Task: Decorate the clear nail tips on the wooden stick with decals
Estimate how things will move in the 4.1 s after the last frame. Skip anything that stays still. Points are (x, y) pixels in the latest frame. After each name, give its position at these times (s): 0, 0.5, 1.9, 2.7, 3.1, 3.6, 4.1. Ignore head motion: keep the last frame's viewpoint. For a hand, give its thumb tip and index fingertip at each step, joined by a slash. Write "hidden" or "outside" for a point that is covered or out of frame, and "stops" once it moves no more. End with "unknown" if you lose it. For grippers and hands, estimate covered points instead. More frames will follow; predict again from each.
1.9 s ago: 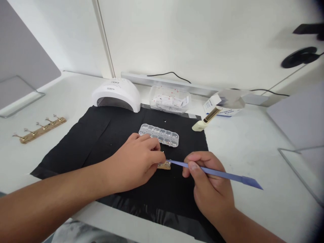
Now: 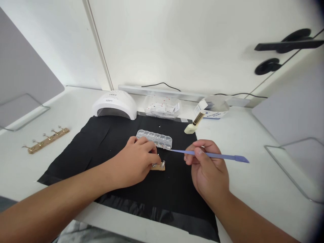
blue-purple tweezers: (210, 155) (212, 155) (202, 145) (203, 139) (187, 133) (184, 136) (185, 136)
left hand: (148, 160)/(158, 167) (147, 158)/(160, 162) (124, 125)/(128, 120) (133, 137)/(138, 138) (135, 139)/(139, 138) (133, 139)/(139, 137) (133, 136)/(137, 135)
right hand: (195, 147)/(194, 145) (197, 145)/(196, 145) (188, 141)/(185, 139) (190, 132)/(186, 125) (175, 128)/(174, 126) (170, 133)/(174, 128) (172, 132)/(175, 128)

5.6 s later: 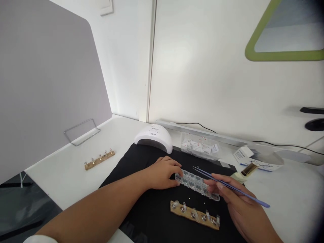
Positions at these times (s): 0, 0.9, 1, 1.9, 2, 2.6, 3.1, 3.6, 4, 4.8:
blue-purple tweezers: (231, 187) (233, 187) (234, 187) (241, 188) (240, 189) (230, 190) (219, 191) (219, 191) (221, 189) (213, 192)
right hand: (216, 180)/(212, 175) (217, 180)/(213, 175) (218, 180)/(214, 174) (224, 178)/(219, 174) (221, 177)/(218, 174) (216, 181)/(206, 179) (210, 189)/(200, 184) (209, 187)/(202, 189) (212, 187)/(211, 194) (207, 189)/(204, 196)

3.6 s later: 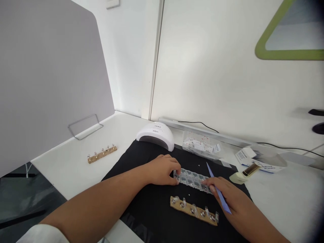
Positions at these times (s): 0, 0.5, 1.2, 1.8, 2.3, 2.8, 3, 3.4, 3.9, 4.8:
left hand: (177, 184)/(178, 176) (177, 184)/(178, 177) (176, 183)/(178, 177) (177, 183)/(179, 178) (176, 181)/(180, 178) (177, 181)/(180, 180) (176, 181)/(179, 180) (177, 180)/(179, 178) (177, 180)/(180, 177) (181, 175)/(183, 176)
right hand: (208, 184)/(202, 187) (212, 184)/(211, 192) (207, 187)/(204, 193) (206, 186)/(196, 183) (207, 189)/(194, 183) (208, 192)/(195, 186) stops

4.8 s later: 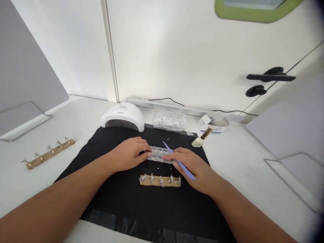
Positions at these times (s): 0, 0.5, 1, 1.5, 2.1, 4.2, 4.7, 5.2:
blue-purple tweezers: (179, 161) (179, 161) (179, 161) (195, 166) (193, 167) hidden hidden (204, 154)
clear plastic decal compartment case: (160, 155) (161, 154) (160, 155) (160, 152) (157, 148) (157, 151) stops
left hand: (150, 153)/(152, 153) (146, 163)/(152, 155) (147, 160)/(154, 152) (147, 158)/(153, 148) (145, 154)/(149, 146) (147, 158)/(145, 149) (146, 157)/(147, 144) (146, 152)/(146, 144)
right hand: (174, 161)/(162, 158) (174, 161)/(163, 160) (175, 161)/(163, 159) (184, 163)/(171, 158) (183, 164)/(169, 159) unknown

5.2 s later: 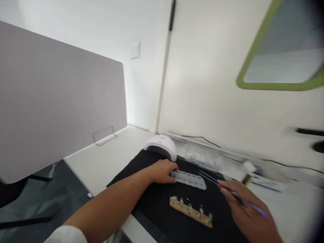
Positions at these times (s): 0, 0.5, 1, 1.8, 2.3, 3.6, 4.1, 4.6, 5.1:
blue-purple tweezers: (234, 193) (240, 184) (244, 193) (237, 191) (233, 190) (231, 190) (224, 190) stops
right hand: (218, 187)/(215, 183) (231, 179)/(225, 173) (243, 179)/(237, 188) unknown

